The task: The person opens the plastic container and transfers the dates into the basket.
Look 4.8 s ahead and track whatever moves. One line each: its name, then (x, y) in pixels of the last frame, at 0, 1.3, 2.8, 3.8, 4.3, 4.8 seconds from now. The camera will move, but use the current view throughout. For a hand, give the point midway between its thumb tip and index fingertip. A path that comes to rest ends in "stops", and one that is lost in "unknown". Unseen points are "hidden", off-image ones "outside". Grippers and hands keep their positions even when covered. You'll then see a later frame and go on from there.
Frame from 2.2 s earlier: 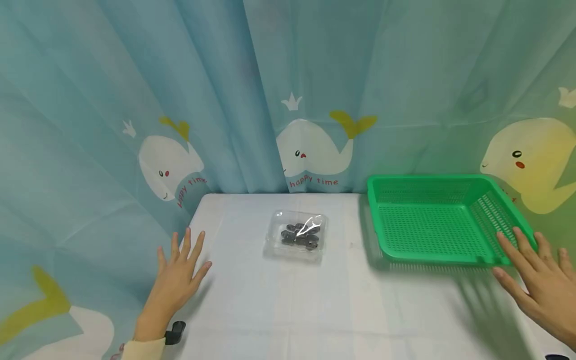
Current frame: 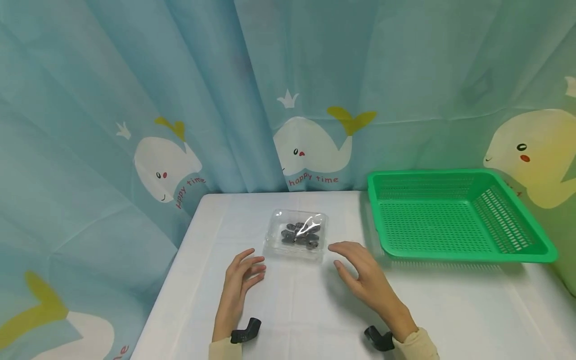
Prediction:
left hand: (251, 254) (268, 253) (270, 255) (266, 251) stops
right hand: (332, 256) (275, 254) (272, 255) (268, 254) stops

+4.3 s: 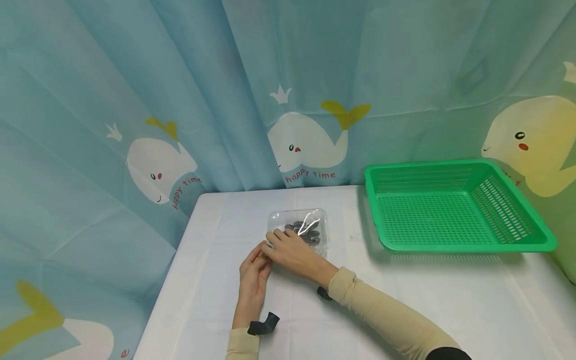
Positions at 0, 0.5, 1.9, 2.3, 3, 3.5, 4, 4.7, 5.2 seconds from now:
right hand: (267, 250) (267, 249) (270, 250) (283, 250) (308, 248) (326, 248) (328, 248) (323, 249) (324, 233)

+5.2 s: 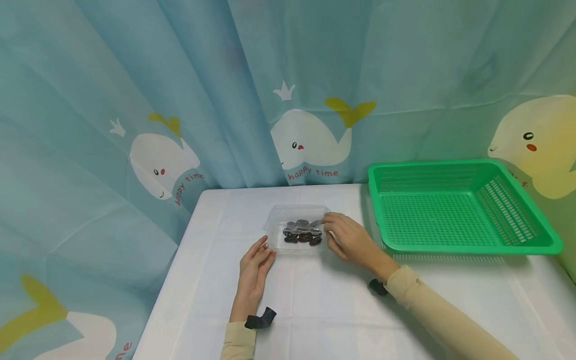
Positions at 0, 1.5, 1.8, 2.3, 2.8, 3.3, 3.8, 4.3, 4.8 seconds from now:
right hand: (326, 232) (327, 182) (327, 191) (326, 199) (327, 206) (326, 208) (327, 205) (317, 207) (302, 227)

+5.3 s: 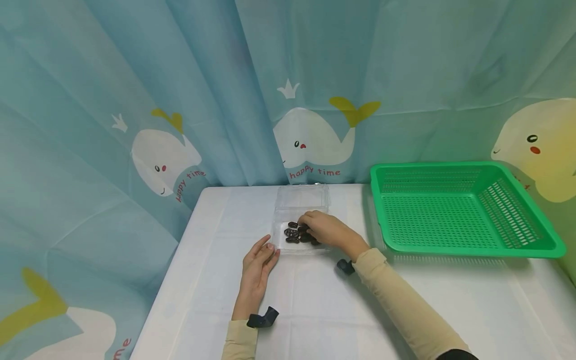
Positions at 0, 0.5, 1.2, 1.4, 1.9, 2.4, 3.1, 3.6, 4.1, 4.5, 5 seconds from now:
dark brown date: (303, 229) (302, 227) (303, 224) (304, 220) (303, 215) (324, 198) (380, 180) (393, 188) (397, 195) (400, 200) (398, 201)
right hand: (303, 230) (302, 229) (298, 227) (298, 224) (305, 216) (325, 195) (381, 177) (392, 185) unknown

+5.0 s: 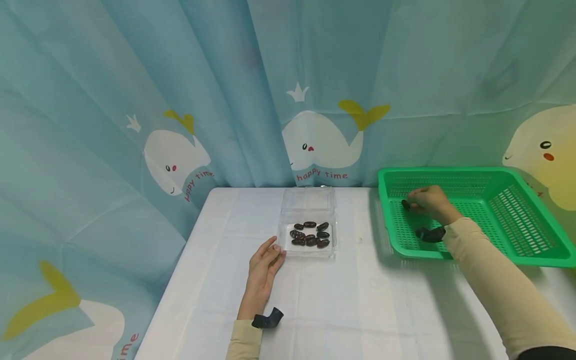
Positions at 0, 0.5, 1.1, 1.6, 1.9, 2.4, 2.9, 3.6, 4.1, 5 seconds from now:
dark brown date: (323, 244) (323, 244) (323, 244) (323, 244) (323, 244) (323, 244) (322, 242) (319, 240) (325, 231) (348, 197)
right hand: (409, 198) (390, 183) (360, 193) (339, 219) (329, 233) (325, 241) (325, 245) (323, 241) (326, 234) (349, 199)

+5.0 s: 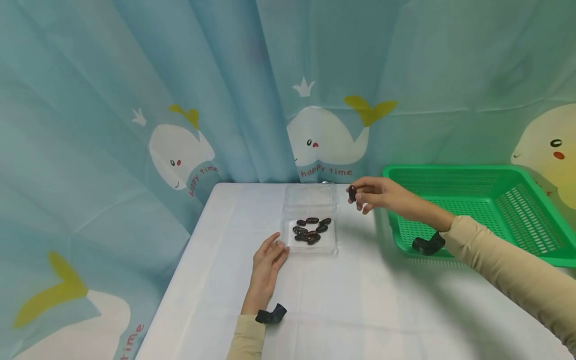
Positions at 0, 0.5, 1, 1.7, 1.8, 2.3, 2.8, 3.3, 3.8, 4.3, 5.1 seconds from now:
dark brown date: (352, 193) (392, 185) (417, 190) (422, 202) stops
right hand: (353, 195) (391, 186) (418, 187) (423, 200) (423, 201) (423, 201) (424, 199) (412, 189) (397, 178) (377, 179) (335, 206)

